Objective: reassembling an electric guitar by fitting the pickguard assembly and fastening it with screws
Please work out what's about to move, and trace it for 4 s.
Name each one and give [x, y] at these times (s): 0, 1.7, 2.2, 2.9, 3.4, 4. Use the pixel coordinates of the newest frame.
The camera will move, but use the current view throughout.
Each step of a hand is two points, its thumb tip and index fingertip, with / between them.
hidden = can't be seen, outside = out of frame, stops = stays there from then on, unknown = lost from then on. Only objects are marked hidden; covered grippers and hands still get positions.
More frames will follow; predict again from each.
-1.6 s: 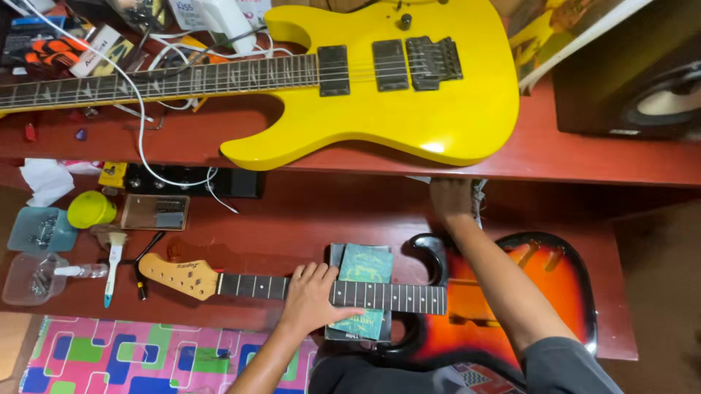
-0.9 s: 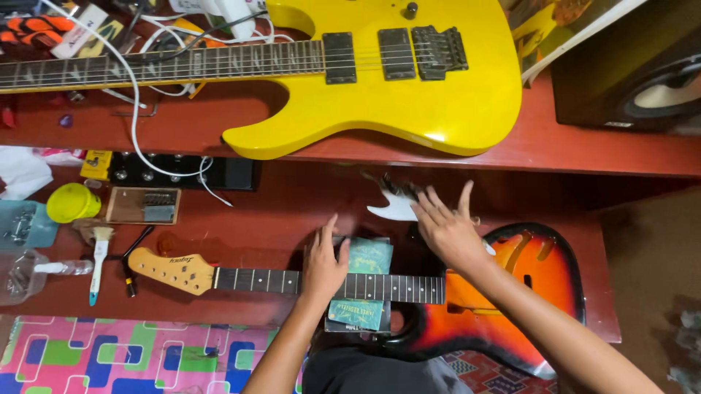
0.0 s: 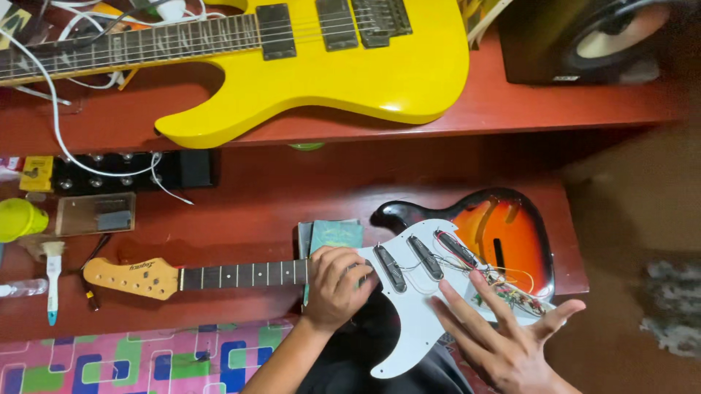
white pickguard assembly with pickups: [433, 287] [476, 296] [483, 301] [478, 297] [471, 256] [454, 253]
left hand: [378, 266]/[368, 267] [414, 275]/[422, 275] [411, 289]/[432, 277] [396, 307]/[406, 266] [424, 293]/[426, 301] [411, 288]/[409, 292]
right hand: [443, 356]/[432, 300] [496, 337]/[485, 325] [490, 358]/[475, 334] [502, 304]/[491, 296] [468, 233]/[470, 226] [449, 235]/[451, 217]

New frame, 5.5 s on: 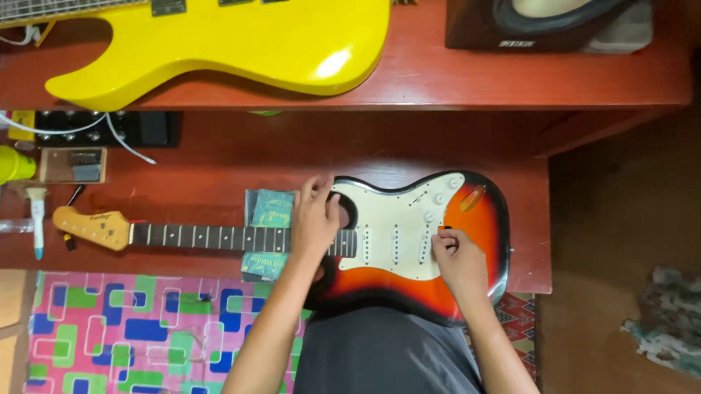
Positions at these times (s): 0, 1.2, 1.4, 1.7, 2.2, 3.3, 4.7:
left hand: [338, 199]/[329, 175] [417, 193]/[430, 181] [424, 184]/[431, 180] [426, 186]/[430, 181] [421, 187]/[431, 182] [335, 187]/[339, 184] [339, 272]/[337, 263]
right hand: [433, 238]/[438, 238] [452, 211]/[446, 205] [458, 209]/[448, 204] [455, 198]/[447, 199] [450, 198]/[448, 200] [451, 204]/[460, 183] [426, 286]/[440, 269]

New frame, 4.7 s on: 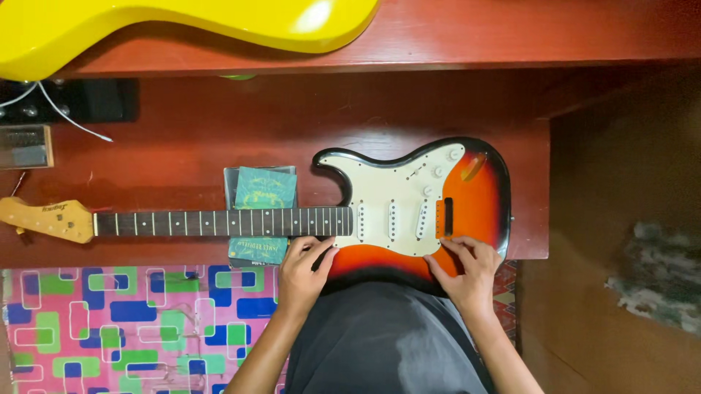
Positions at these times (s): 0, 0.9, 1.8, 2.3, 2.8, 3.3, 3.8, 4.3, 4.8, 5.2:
white pickguard assembly with pickups: [394, 204] [408, 199] stops
left hand: [337, 250]/[334, 241] [162, 278]/[168, 274] outside outside outside outside outside outside outside outside
right hand: [428, 258]/[442, 241] [232, 277]/[236, 273] outside outside outside outside outside outside outside outside

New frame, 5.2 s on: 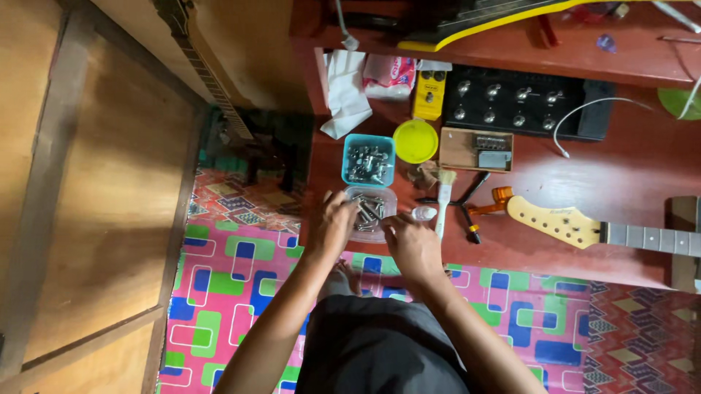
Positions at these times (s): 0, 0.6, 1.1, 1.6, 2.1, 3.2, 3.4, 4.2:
left hand: [357, 210]/[357, 206] [337, 232]/[338, 227] [335, 231]/[336, 227] [335, 233]/[338, 227] [335, 233]/[335, 227] [501, 261]/[514, 257] [659, 277]/[681, 276] outside
right hand: [386, 228]/[384, 226] [366, 219]/[369, 223] [364, 222]/[371, 215] [357, 220]/[359, 214] [356, 218]/[358, 211] [496, 261]/[494, 257] [629, 276]/[626, 272] outside

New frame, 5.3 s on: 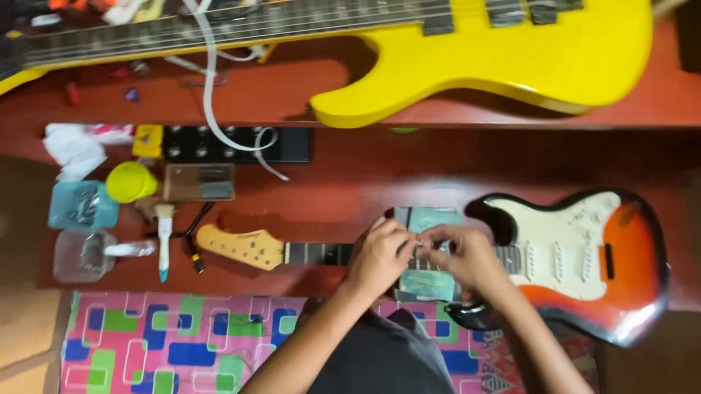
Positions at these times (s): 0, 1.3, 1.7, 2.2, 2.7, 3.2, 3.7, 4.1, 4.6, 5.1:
left hand: [413, 242]/[411, 243] [21, 275]/[23, 269] [31, 278]/[35, 269] [25, 275]/[30, 273] [17, 277]/[17, 277] [68, 310]/[72, 305] [389, 245]/[391, 245] [418, 228]/[419, 226] [415, 225]/[416, 223] [413, 223]/[415, 220]
right hand: [424, 256]/[418, 240] [104, 260]/[109, 257] [101, 259]/[103, 265] [98, 262]/[100, 259] [44, 269]/[48, 267] [64, 313]/[59, 312] [410, 249]/[415, 252] [434, 234]/[438, 230] stops

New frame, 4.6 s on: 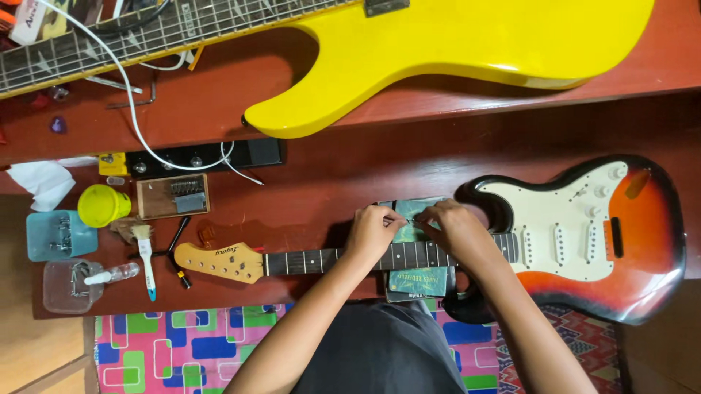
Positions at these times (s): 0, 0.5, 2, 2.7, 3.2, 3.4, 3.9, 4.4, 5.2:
red-handled screwdriver: hidden hidden hidden hidden [240, 293] [254, 329] [545, 323] [615, 276] outside
small metal screw: hidden hidden hidden [320, 292] [354, 298] [403, 312] hidden hidden hidden
left hand: [404, 221]/[405, 218] [402, 219]/[403, 215] [184, 275]/[178, 268] [195, 286]/[193, 289] [210, 333]/[216, 314] [224, 370]/[233, 356] [486, 330]/[499, 329] [571, 305]/[582, 300] [652, 300]/[657, 296]
right hand: [424, 229]/[423, 224] [424, 230]/[426, 224] [377, 274]/[387, 272] [322, 297]/[323, 299] [359, 303]/[359, 300] [409, 318]/[411, 322] [653, 293]/[648, 291] [651, 269]/[651, 273] outside/[691, 266]

